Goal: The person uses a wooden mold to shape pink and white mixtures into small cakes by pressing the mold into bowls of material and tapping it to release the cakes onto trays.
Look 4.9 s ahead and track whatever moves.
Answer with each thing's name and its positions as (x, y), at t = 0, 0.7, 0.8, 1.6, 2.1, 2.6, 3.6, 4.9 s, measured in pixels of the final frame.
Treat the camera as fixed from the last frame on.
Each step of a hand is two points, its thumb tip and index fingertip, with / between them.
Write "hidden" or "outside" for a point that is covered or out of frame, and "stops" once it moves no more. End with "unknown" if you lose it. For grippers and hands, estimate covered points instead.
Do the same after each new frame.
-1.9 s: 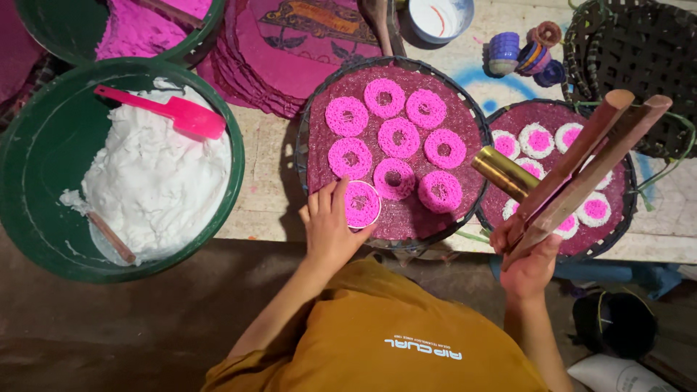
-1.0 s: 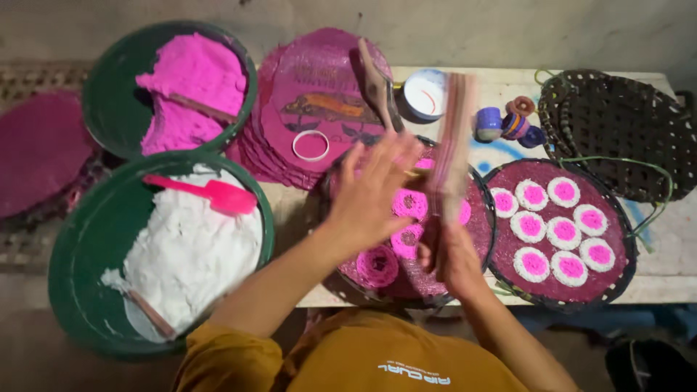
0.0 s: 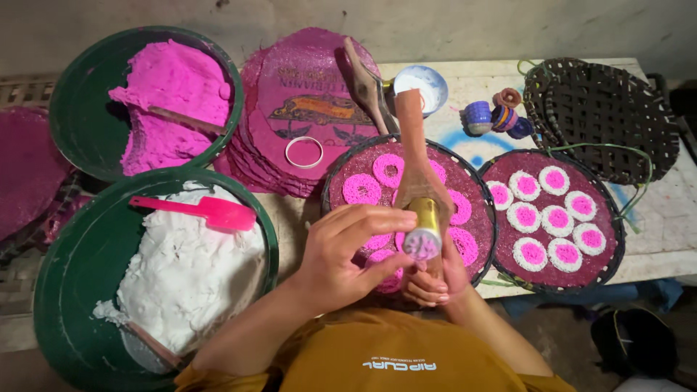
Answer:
pink-stained wooden press with brass nozzle: (423, 207) (420, 351) (409, 353) (392, 245) (388, 241) (360, 230) (340, 210) (308, 228)
left hand: (412, 260)/(407, 222) (413, 336)/(397, 324) (396, 323)/(396, 310) (380, 285)/(393, 272) (379, 280)/(388, 269) (354, 262)/(361, 250) (346, 242)/(345, 233) (325, 255)/(323, 244)
right hand: (450, 225)/(428, 274) (453, 372)/(454, 327) (468, 377)/(464, 343) (458, 254)/(459, 240) (459, 264)/(453, 249) (482, 253)/(488, 242) (410, 254)/(400, 241) (400, 268)/(395, 252)

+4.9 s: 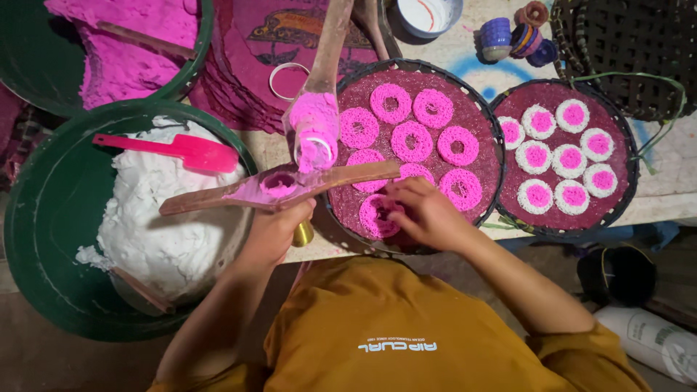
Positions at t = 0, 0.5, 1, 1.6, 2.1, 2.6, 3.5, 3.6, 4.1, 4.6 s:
pink-stained wooden press with brass nozzle: (292, 174) (270, 178) (240, 171) (50, 213) outside (48, 118) (99, 178) (70, 167) outside (47, 148)
wooden spatula for pink dough: (146, 40) (146, 40) (146, 40) (146, 49) (136, 88) (118, 146) (192, 136) (202, 122) (130, 167) (161, 140)
pink ring-shaped cake: (379, 216) (384, 219) (270, 169) (43, 227) outside hidden hidden hidden hidden hidden
left hand: (311, 203)/(308, 192) (294, 202)/(291, 186) (257, 187)/(240, 152) (78, 222)/(56, 204) (32, 168)/outside (75, 129)/(21, 93) (120, 172)/(101, 143) (91, 177)/(84, 153) (33, 148)/outside (49, 138)/outside
right hand: (392, 219)/(387, 202) (392, 239)/(390, 211) (347, 194)/(295, 162) (154, 65)/(155, 36) (149, 113)/(132, 103) (131, 161)/(110, 136) (122, 191)/(97, 172) (124, 178)/(92, 163) (141, 185)/(122, 165) (138, 157)/(132, 147)

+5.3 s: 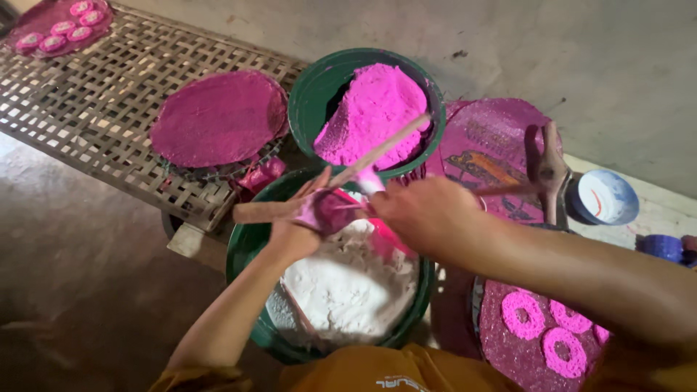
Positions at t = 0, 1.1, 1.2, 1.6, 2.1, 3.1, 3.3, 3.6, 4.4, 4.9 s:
white plastic ring: (469, 199) (469, 199) (469, 199) (469, 199) (469, 199) (489, 173) (564, 232) (573, 360) (577, 349) (577, 349)
pink-stained wooden press with brass nozzle: (330, 205) (295, 149) (278, 140) (351, 168) (442, 234) outside outside outside outside (627, 341)
wooden spatula for pink dough: (457, 194) (345, 186) (344, 187) (332, 153) (316, 110) stops
left hand: (335, 214)/(327, 172) (313, 160)/(298, 131) (296, 153)/(273, 131) (347, 211)/(361, 197) (448, 245)/(442, 235) (472, 164)/(466, 159) (532, 216)/(525, 213) (544, 338)/(531, 333) (578, 291)/(641, 283) (524, 273)/(545, 267)
right hand: (397, 216)/(390, 203) (363, 204)/(353, 185) (372, 209)/(360, 194) (419, 110)/(402, 66) (503, 260)/(528, 250) outside outside outside outside (690, 368)/outside

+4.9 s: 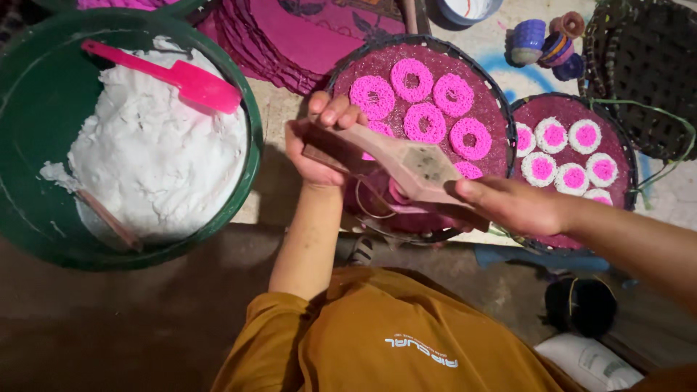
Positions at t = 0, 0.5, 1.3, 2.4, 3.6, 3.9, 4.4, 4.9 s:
white plastic ring: (376, 196) (376, 196) (376, 196) (294, 219) hidden hidden hidden (269, 181)
pink-stained wooden press with brass nozzle: (414, 174) (419, 169) (451, 168) outside outside stops
white-stained wooden press with brass nozzle: (411, 15) (411, 15) (411, 15) (411, 15) (378, 85) (389, 66) (377, 66) (384, 110)
left hand: (292, 127)/(315, 114) (317, 116)/(334, 111) (347, 122)/(377, 114) (304, 236)/(280, 192) outside outside/(325, 9) outside (320, 33)/(324, 59)
right hand: (462, 185)/(452, 216) (454, 184)/(461, 210) (501, 189)/(489, 199) (310, 20)/(347, 3) (409, 87)/(407, 127) (408, 72)/(417, 93) (395, 70)/(397, 88) (405, 123)/(411, 134)

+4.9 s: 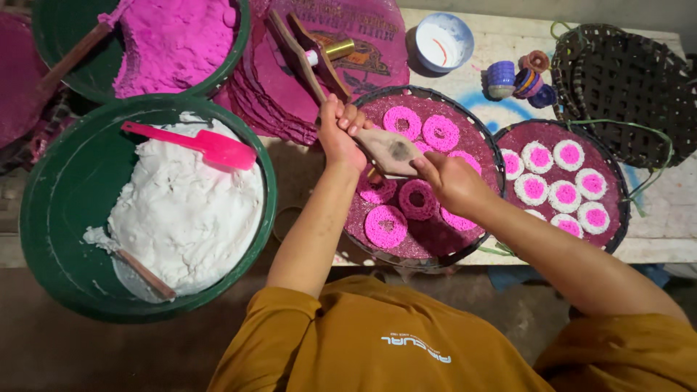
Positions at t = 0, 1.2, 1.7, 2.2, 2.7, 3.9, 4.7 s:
white-stained wooden press with brass nozzle: (390, 151) (461, 142) (459, 164) (325, 336) (112, 278) outside (41, 253)
wooden spatula for white dough: (144, 273) (144, 273) (144, 273) (144, 273) (144, 273) hidden (141, 228)
left hand: (331, 97)/(336, 117) (372, 176)/(382, 152) (370, 182)/(378, 152) (347, 346)/(350, 321) (113, 297)/(130, 267) outside (69, 240)/(23, 219)
right hand: (415, 162)/(420, 171) (491, 167)/(467, 185) (482, 197)/(462, 197) (391, 342)/(378, 268) (235, 275)/(248, 239) (89, 230)/(104, 221) (152, 229)/(130, 230)

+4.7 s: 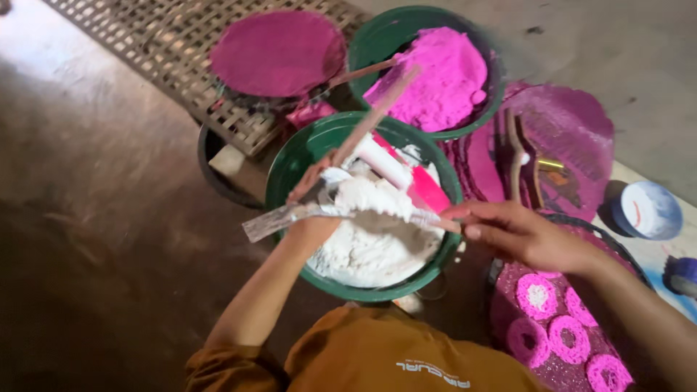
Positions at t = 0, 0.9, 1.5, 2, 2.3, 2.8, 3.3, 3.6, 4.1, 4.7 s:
white-stained wooden press with brass nozzle: (338, 191) (371, 193) (364, 187) (327, 154) (330, 145) (328, 128) (520, 247) (593, 312) outside (683, 385)
wooden spatula for white dough: (419, 218) (402, 197) (409, 199) (383, 154) (381, 201) (367, 209) (346, 252) stops
left hand: (354, 192)/(342, 162) (372, 215)/(375, 169) (376, 194)/(371, 141) (342, 158)/(322, 132) (343, 150)/(327, 115) (348, 134)/(298, 94) (470, 282)/(490, 270) (513, 298)/(531, 271) outside (626, 264)/(640, 282)
right hand: (464, 231)/(436, 219) (450, 229)/(440, 207) (466, 221)/(442, 200) (428, 201)/(421, 164) (416, 226)/(406, 194) (407, 233)/(395, 208) (643, 236)/(578, 164) outside outside outside

